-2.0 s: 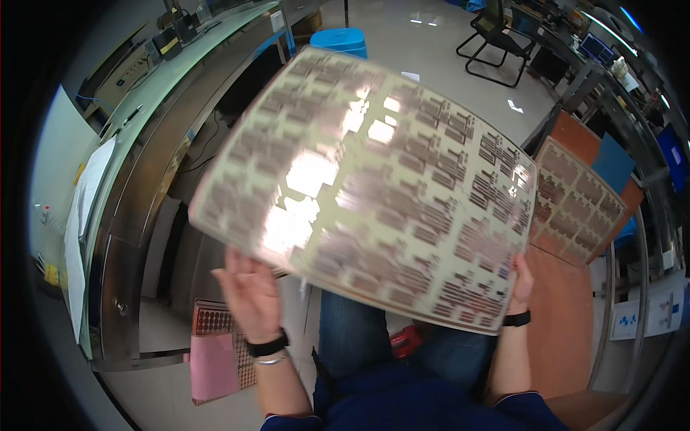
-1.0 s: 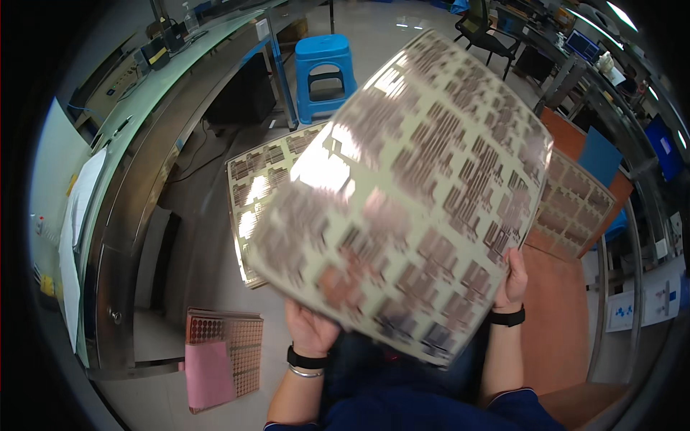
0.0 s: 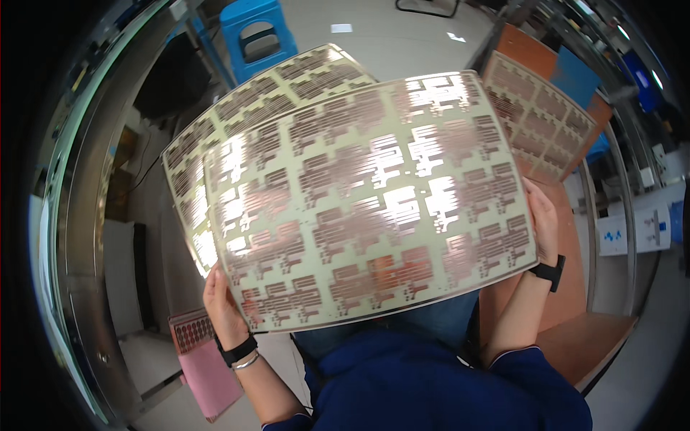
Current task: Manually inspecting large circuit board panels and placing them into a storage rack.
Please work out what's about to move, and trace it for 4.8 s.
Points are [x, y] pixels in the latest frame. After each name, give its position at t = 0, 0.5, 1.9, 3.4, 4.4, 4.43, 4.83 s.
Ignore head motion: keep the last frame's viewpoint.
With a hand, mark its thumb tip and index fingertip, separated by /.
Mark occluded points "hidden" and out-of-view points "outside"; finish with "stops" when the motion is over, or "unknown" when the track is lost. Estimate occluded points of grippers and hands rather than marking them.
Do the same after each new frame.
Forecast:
large green and copper circuit board panel: [367, 205] [373, 191] [283, 155] [339, 165] [330, 180] [330, 179] [333, 186]
left hand: [215, 274]/[222, 263] [212, 272]/[220, 260] [250, 281]/[254, 241] [219, 281]/[230, 247] [201, 277]/[206, 264] [201, 278]/[206, 264] [193, 281]/[200, 273]
right hand: [532, 192]/[516, 177] [530, 193]/[517, 181] [456, 199]/[444, 171] [468, 186]/[457, 159] [514, 184]/[505, 163] [511, 185]/[503, 164] [522, 187]/[502, 166]

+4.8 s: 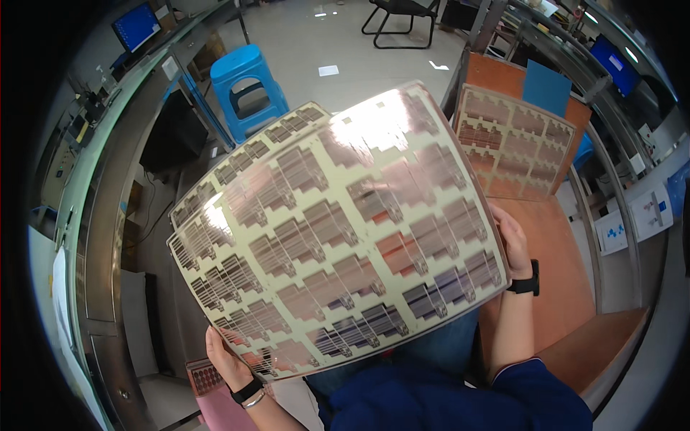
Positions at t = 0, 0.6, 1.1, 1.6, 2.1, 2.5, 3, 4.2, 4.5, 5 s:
large green and copper circuit board panel: [329, 242] [304, 240] [358, 339] [346, 291] [373, 267] [434, 206] [527, 188] [508, 126] [500, 129] [500, 129]
large green and copper circuit board panel: [259, 145] [259, 145] [259, 145] [259, 145] [259, 145] [259, 145] [259, 145] [299, 148] [280, 197] [260, 203]
left hand: [210, 330]/[216, 323] [188, 335]/[183, 325] [229, 349]/[217, 346] [248, 321]/[236, 297] [247, 327]/[241, 306] [261, 305]/[259, 283] [316, 287]/[322, 265] [304, 236]/[310, 229] [212, 280]/[212, 272] [193, 294]/[194, 290]
right hand: [502, 217]/[482, 200] [522, 200]/[521, 191] [502, 195]/[483, 187] [513, 200]/[492, 189] [510, 204]/[482, 192] [500, 227]/[466, 210] [576, 245]/[581, 229] [451, 169]/[473, 150] [418, 160]/[419, 144] [386, 176]/[381, 158]

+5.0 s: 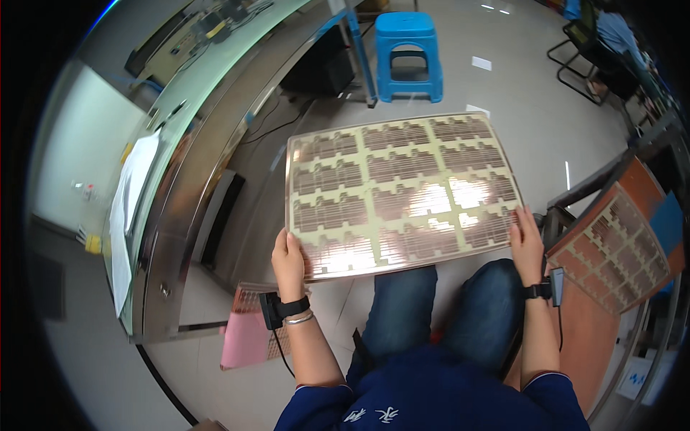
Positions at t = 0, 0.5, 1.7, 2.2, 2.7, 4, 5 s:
large green and copper circuit board panel: [404, 194] [447, 200] [478, 255] [445, 215] [430, 202] [453, 216] [516, 238]
left hand: [290, 234]/[291, 228] [304, 239]/[319, 232] [314, 215]/[310, 194] [347, 249]/[373, 228] [375, 238]/[383, 220] [342, 242]/[349, 228] [320, 239]/[326, 230]
right hand: [517, 226]/[522, 207] [582, 227]/[571, 218] [609, 245]/[598, 232] [572, 247]/[563, 229] [545, 281]/[528, 282] [619, 266]/[613, 241] [605, 281]/[593, 262]

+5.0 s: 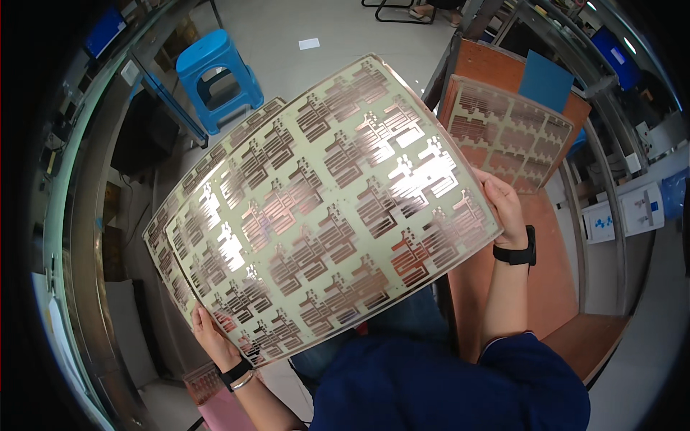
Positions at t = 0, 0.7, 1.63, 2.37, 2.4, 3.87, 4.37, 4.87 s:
large green and copper circuit board panel: [318, 215] [338, 238] [338, 187] [561, 170] [563, 184] [493, 141] stops
large green and copper circuit board panel: [178, 221] [178, 221] [178, 221] [178, 221] [178, 221] [211, 224] [209, 230] [210, 231]
left hand: [200, 309]/[201, 297] [201, 315]/[195, 304] [221, 303]/[220, 285] [222, 283]/[224, 267] [219, 284]/[220, 269] [242, 285]/[247, 273] [242, 294]/[245, 283] [245, 294]/[248, 284]
right hand: [489, 180]/[464, 169] [498, 151]/[479, 135] [484, 184]/[445, 161] [610, 233]/[607, 215] [612, 236]/[609, 219] [483, 352]/[485, 347] [466, 357]/[466, 356] [464, 355]/[465, 353]

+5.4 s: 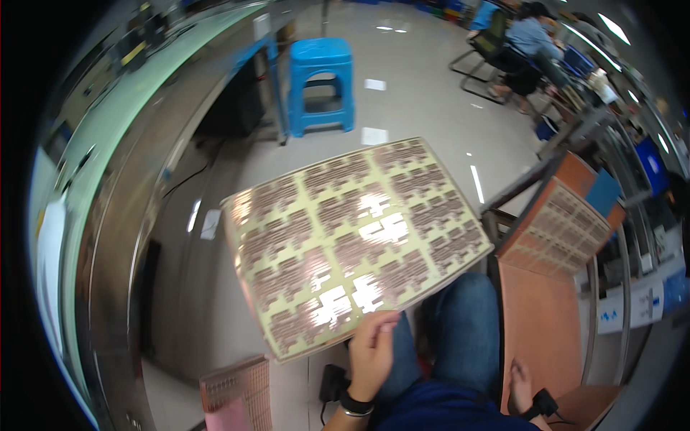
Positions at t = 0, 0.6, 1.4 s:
large green and copper circuit board panel: [358, 239] [358, 236] [395, 234]
left hand: [388, 324]/[396, 314] [261, 320]/[256, 307] [260, 334]/[261, 321]
right hand: [511, 372]/[511, 363] [486, 244]/[485, 230] [532, 235]/[521, 228]

